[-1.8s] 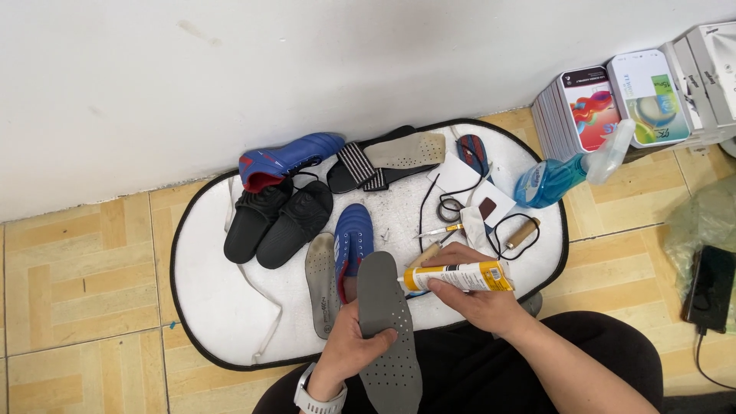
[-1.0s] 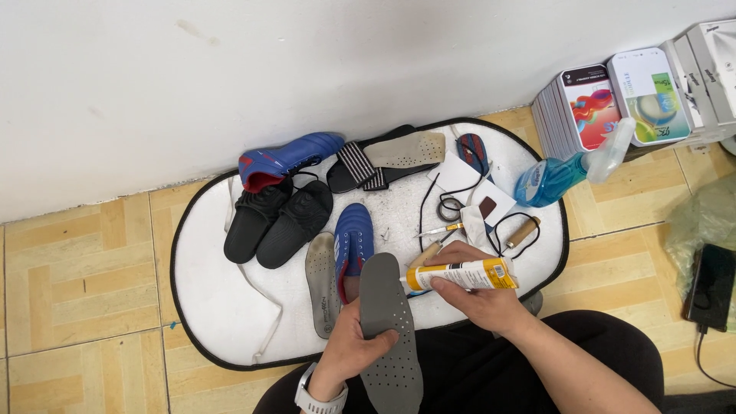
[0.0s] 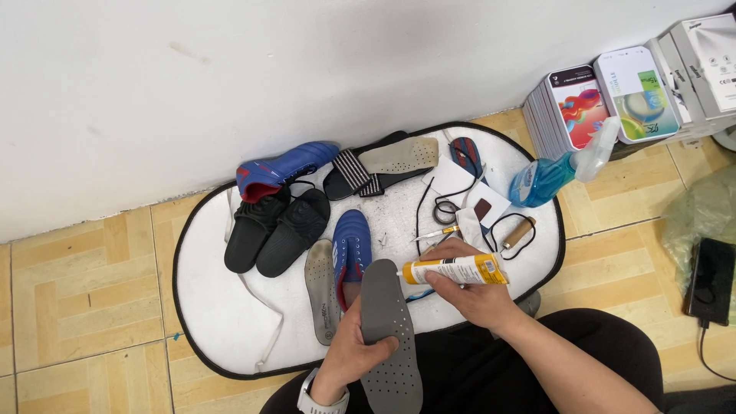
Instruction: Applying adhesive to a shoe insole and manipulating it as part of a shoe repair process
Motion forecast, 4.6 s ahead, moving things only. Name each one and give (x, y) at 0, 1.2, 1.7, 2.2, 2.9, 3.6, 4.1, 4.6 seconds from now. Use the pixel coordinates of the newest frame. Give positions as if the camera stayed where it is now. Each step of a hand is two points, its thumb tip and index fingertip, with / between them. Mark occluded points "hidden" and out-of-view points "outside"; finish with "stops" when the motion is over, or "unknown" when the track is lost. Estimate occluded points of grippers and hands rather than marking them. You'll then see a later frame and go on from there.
dark gray perforated insole: (389, 340) (391, 342) (390, 341) (390, 340) (393, 341) (399, 342) stops
left hand: (397, 337)/(389, 288) (399, 342)/(394, 288) (399, 341)/(394, 287) (399, 341)/(388, 281) (403, 345)/(397, 285) (408, 350)/(407, 296) (410, 350)/(414, 302) (411, 349)/(413, 289)

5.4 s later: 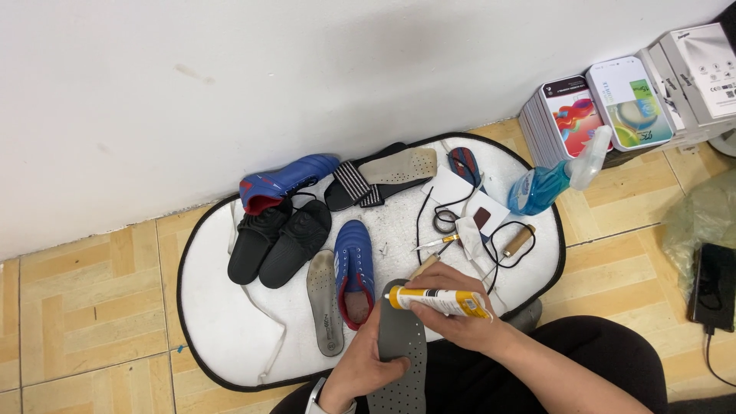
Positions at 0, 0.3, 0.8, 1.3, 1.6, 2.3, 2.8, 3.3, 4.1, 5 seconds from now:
dark gray perforated insole: (401, 352) (401, 351) (399, 350) (400, 350) (400, 349) (396, 351) (395, 352) (395, 350) (392, 338) (393, 328)
yellow and white glue tube: (439, 301) (440, 304) (459, 290) (447, 295) (441, 299) (431, 312) (431, 312) (430, 309) (442, 298) (425, 312)
left hand: (409, 357)/(407, 292) (409, 356)/(403, 288) (404, 357)/(396, 284) (408, 358)/(404, 290) (407, 358)/(403, 289) (404, 357)/(400, 287) (403, 356)/(396, 285) (401, 355)/(396, 287) (401, 338)/(389, 305) (390, 321)/(383, 294)
right hand: (413, 306)/(406, 287) (412, 309)/(406, 292) (430, 291)/(427, 273) (420, 299)/(415, 279) (415, 305)/(410, 285) (406, 322)/(400, 299) (407, 317)/(401, 295) (406, 316)/(401, 294) (415, 306)/(409, 289) (401, 317)/(395, 299)

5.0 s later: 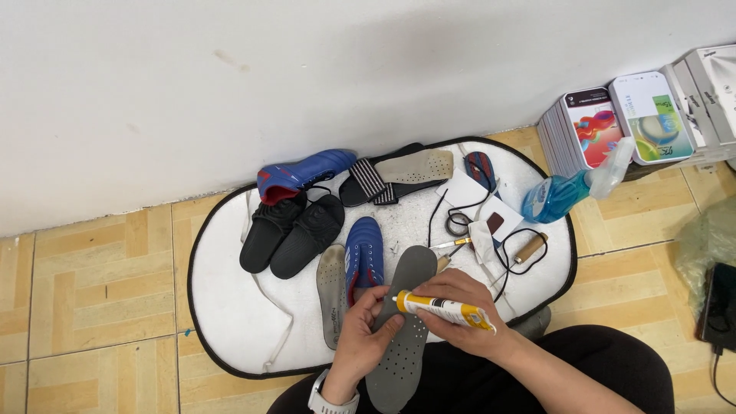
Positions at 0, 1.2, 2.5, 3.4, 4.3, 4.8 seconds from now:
dark gray perforated insole: (406, 324) (406, 324) (406, 323) (408, 306) stops
yellow and white glue tube: (443, 309) (441, 311) (433, 324) (445, 309) (436, 320) (442, 309)
right hand: (418, 313)/(413, 294) (417, 312)/(415, 291) (409, 328)/(407, 306) (416, 312)/(418, 291) (410, 321)/(408, 302) (415, 308)/(416, 288)

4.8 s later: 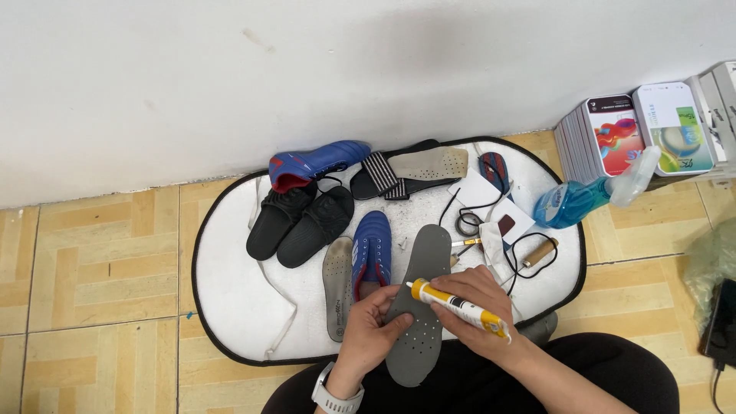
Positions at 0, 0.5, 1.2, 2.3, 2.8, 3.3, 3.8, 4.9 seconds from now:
dark gray perforated insole: (422, 305) (425, 289) (430, 281) (433, 282) (436, 281) (425, 282) (432, 281) (438, 272)
yellow and white glue tube: (458, 307) (450, 318) (449, 321) (442, 327) (450, 321) (450, 321) (455, 319) (444, 323)
left hand: (413, 316)/(409, 286) (420, 330)/(407, 275) (411, 317)/(408, 286) (411, 316)/(407, 283) (412, 316)/(410, 284) (411, 316)/(409, 284) (402, 309)/(405, 274) (413, 307)/(412, 285)
right hand: (430, 305)/(432, 285) (422, 317)/(424, 297) (422, 319)/(424, 300) (415, 327)/(416, 306) (423, 317)/(425, 297) (420, 319)/(427, 299) (426, 317)/(432, 294) (417, 319)/(421, 298)

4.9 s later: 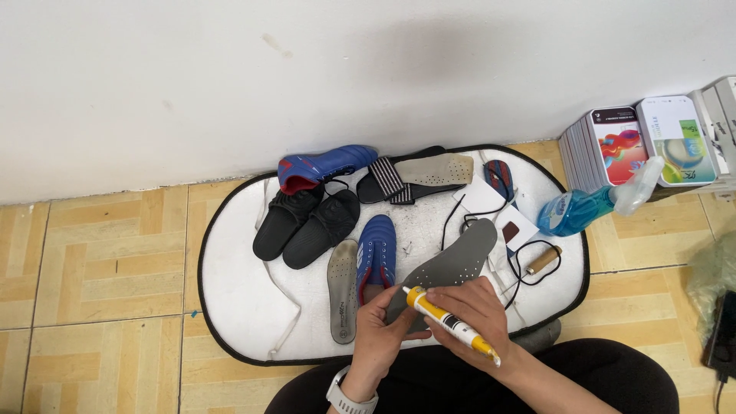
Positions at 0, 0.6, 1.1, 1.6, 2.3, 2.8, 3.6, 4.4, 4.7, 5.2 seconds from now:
dark gray perforated insole: (444, 274) (443, 274) (452, 273) (455, 276) (459, 279) (460, 283) (461, 281) (444, 277) (409, 316) (405, 353)
yellow and white glue tube: (451, 322) (446, 327) (445, 330) (456, 319) (443, 336) (445, 335) (459, 316) (450, 327) (491, 307) (476, 298)
left hand: (418, 307)/(418, 286) (423, 313)/(414, 281) (424, 321)/(417, 284) (422, 312)/(418, 284) (422, 322)/(415, 284) (420, 319)/(417, 289) (421, 314)/(416, 288) (420, 310)/(413, 284) (394, 301)/(400, 292) (403, 309)/(407, 316)
right hand: (424, 317)/(428, 297) (421, 323)/(422, 304) (420, 331)/(419, 308) (429, 316)/(431, 294) (415, 333)/(417, 312) (418, 335)/(417, 312) (432, 315)/(436, 290) (426, 321)/(428, 301) (456, 305)/(458, 282) (447, 302)/(445, 280)

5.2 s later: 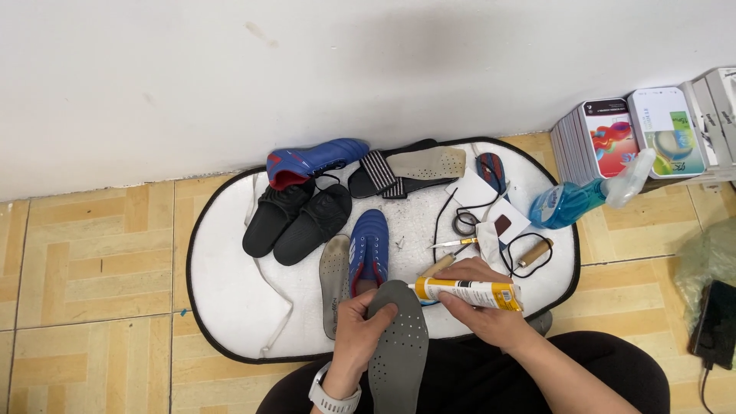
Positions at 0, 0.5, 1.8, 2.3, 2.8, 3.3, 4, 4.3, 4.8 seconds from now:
dark gray perforated insole: (398, 350) (398, 350) (393, 323) (391, 322) (394, 322) (390, 313) (431, 390) (418, 356) (423, 362)
yellow and white glue tube: (468, 293) (468, 290) (463, 201) (447, 195) stops
beige perforated insole: (424, 164) (424, 164) (424, 164) (424, 164) (424, 164) (425, 146) (435, 267) (447, 309) (459, 299)
left hand: (395, 305)/(399, 312) (396, 306)/(399, 314) (376, 284)/(381, 276) (375, 287)/(379, 281) (376, 285)/(380, 277) (371, 279)/(375, 272) (422, 345)/(426, 336) (401, 312)/(403, 301) (416, 323)/(418, 316)
right hand: (440, 298)/(438, 275) (440, 297)/(438, 276) (456, 194)/(459, 202) (440, 192)/(455, 195) (447, 179)/(454, 182) (441, 149)/(440, 138) (473, 258)/(437, 230) (513, 314)/(507, 324) (455, 281)/(451, 289)

